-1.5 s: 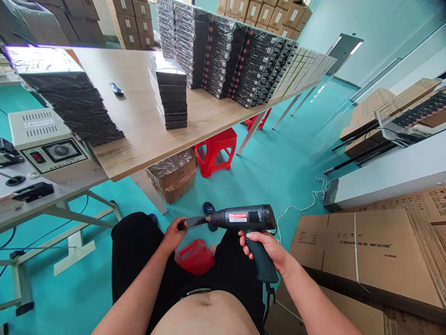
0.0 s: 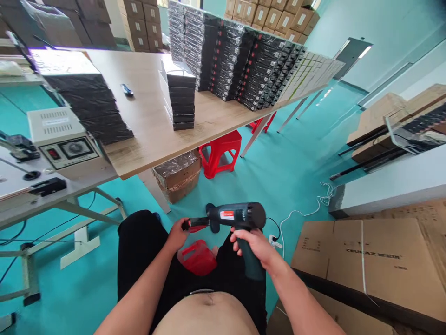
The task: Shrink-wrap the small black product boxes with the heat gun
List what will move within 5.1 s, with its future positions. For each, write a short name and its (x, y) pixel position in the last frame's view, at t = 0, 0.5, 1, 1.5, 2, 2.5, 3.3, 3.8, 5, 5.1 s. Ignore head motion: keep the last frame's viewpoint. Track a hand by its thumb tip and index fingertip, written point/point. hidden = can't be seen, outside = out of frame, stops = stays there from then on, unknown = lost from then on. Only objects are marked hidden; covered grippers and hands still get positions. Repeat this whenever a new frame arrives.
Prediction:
dark teal heat gun: (241, 220) (234, 230) (236, 222) (241, 225) (238, 215) (237, 242) (241, 232) (214, 234) (221, 231) (224, 230)
small black product box: (195, 223) (188, 226) (190, 223) (189, 224) (184, 228) (178, 225) (174, 227) (181, 225) (174, 221) (178, 220)
left hand: (187, 231)/(192, 223) (185, 232)/(191, 222) (185, 230)/(189, 221) (184, 229)/(187, 221) (178, 228)/(178, 226) (172, 225)/(174, 219) (171, 214)/(189, 215) (174, 218)/(184, 217) (169, 215)/(174, 216) (170, 215)/(175, 215)
right hand: (234, 235)/(230, 236) (232, 246)/(226, 245) (232, 238)/(227, 238) (238, 236)/(232, 236) (235, 228)/(228, 227) (238, 264)/(231, 261) (246, 248)/(236, 247) (221, 249)/(215, 248) (219, 250)/(212, 246) (216, 249)/(210, 245)

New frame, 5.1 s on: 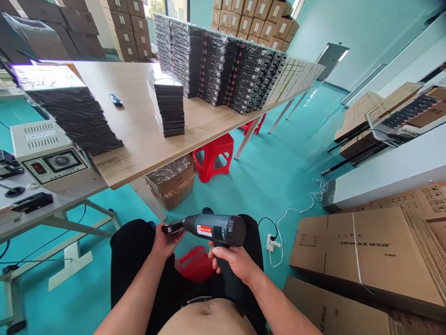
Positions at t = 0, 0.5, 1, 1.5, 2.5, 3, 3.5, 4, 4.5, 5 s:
dark teal heat gun: (219, 233) (231, 235) (219, 235) (236, 224) (235, 229) (235, 216) (210, 214) (235, 229) (239, 228) (240, 223)
small black product box: (174, 227) (174, 223) (172, 222) (174, 222) (170, 228) (176, 235) (178, 240) (176, 229) (175, 228) (160, 185)
left hand: (165, 222)/(171, 221) (167, 223)/(170, 218) (168, 224)/(170, 218) (169, 225)/(169, 217) (164, 230)/(168, 220) (166, 221)/(183, 220) (169, 224)/(179, 221) (168, 220)/(176, 221) (167, 223)/(173, 222) (152, 188)/(158, 187)
right hand: (212, 252)/(206, 249) (228, 251)/(221, 250) (217, 253)/(211, 250) (229, 237)/(223, 235) (234, 247)/(226, 246) (232, 227)/(226, 228) (211, 231)/(206, 230) (234, 247)/(226, 247) (235, 236)/(229, 238) (238, 232)/(232, 234)

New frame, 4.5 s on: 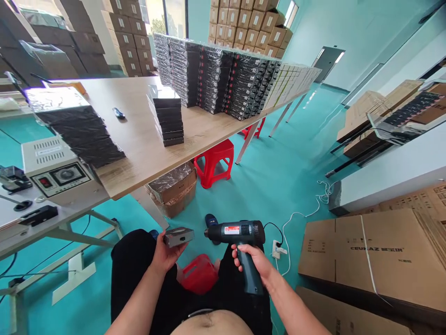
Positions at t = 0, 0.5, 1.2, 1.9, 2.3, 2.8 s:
dark teal heat gun: (242, 235) (243, 230) (265, 227) (251, 240) (252, 230) (243, 231)
small black product box: (178, 236) (162, 194) (173, 217) (160, 233) (162, 229) (166, 234)
left hand: (170, 232)/(176, 230) (155, 198)/(161, 196) (167, 220)/(169, 215) (152, 239)/(156, 222) (154, 235)/(157, 223) (158, 239)/(164, 227)
right hand: (238, 245)/(232, 246) (242, 240)/(236, 242) (264, 239)/(250, 237) (255, 259)/(240, 257) (250, 247)/(239, 244) (242, 245)/(230, 245)

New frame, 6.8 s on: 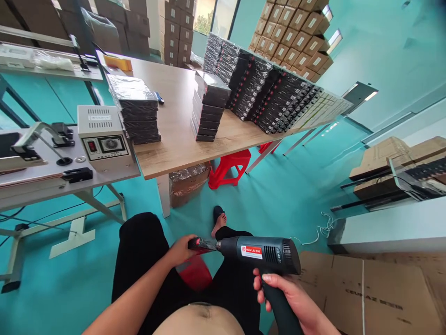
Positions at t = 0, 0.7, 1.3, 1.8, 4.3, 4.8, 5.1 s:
dark teal heat gun: (266, 258) (255, 258) (268, 253) (254, 252) (240, 262) (239, 272) (242, 271)
small black product box: (204, 244) (198, 245) (204, 243) (199, 244) hidden (192, 237) (190, 236)
right hand: (265, 275)/(255, 274) (255, 271)/(246, 269) (264, 265)/(256, 266) (251, 269)/(242, 267) (244, 286)/(236, 282) (238, 294)/(231, 293) (241, 291)/(232, 287)

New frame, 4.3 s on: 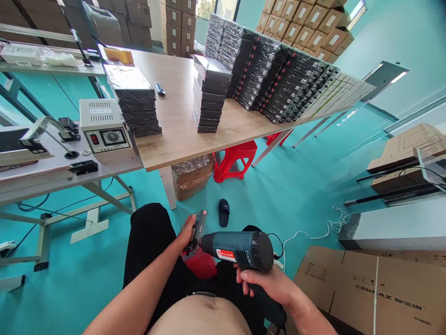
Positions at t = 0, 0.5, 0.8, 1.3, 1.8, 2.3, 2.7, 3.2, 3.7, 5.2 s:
dark teal heat gun: (241, 252) (240, 262) (243, 260) (251, 226) (247, 237) (244, 217) (240, 241) (267, 236) (261, 233) (244, 237)
small black product box: hidden (195, 227) (193, 226) (198, 232) (194, 223) (195, 224) (189, 217) (196, 224) (199, 231) (197, 226)
right hand: (244, 275)/(237, 271) (238, 283)/(232, 281) (242, 280)/(233, 275) (244, 234)/(238, 233) (245, 250)/(237, 249) (239, 232)/(232, 230) (238, 260)/(230, 258) (262, 247)/(252, 244) (256, 241)/(247, 238) (247, 256)/(240, 254)

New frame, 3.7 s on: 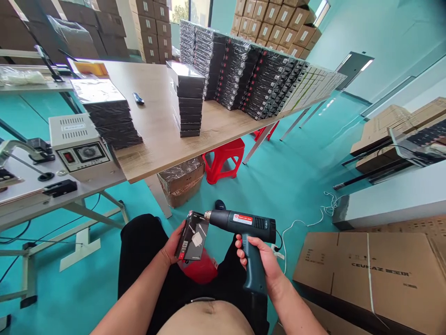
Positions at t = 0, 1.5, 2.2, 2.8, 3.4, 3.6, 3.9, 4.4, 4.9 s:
dark teal heat gun: (252, 229) (236, 236) (241, 242) (241, 234) (233, 233) (227, 240) (246, 232) (237, 230) (231, 236)
small black product box: (193, 236) (190, 232) (186, 226) (187, 226) (180, 223) stops
left hand: (188, 223)/(200, 229) (184, 221)/(196, 225) (177, 218)/(187, 218) (176, 218)/(186, 220) (176, 217)/(181, 220) (174, 218)/(180, 220) stops
right hand: (247, 237)/(239, 236) (240, 254)/(234, 253) (240, 262)/(232, 261) (234, 251)/(227, 249) (228, 250)/(221, 248) (226, 260)/(220, 265) (241, 244)/(233, 243) (233, 244)/(225, 243) (228, 254)/(222, 254)

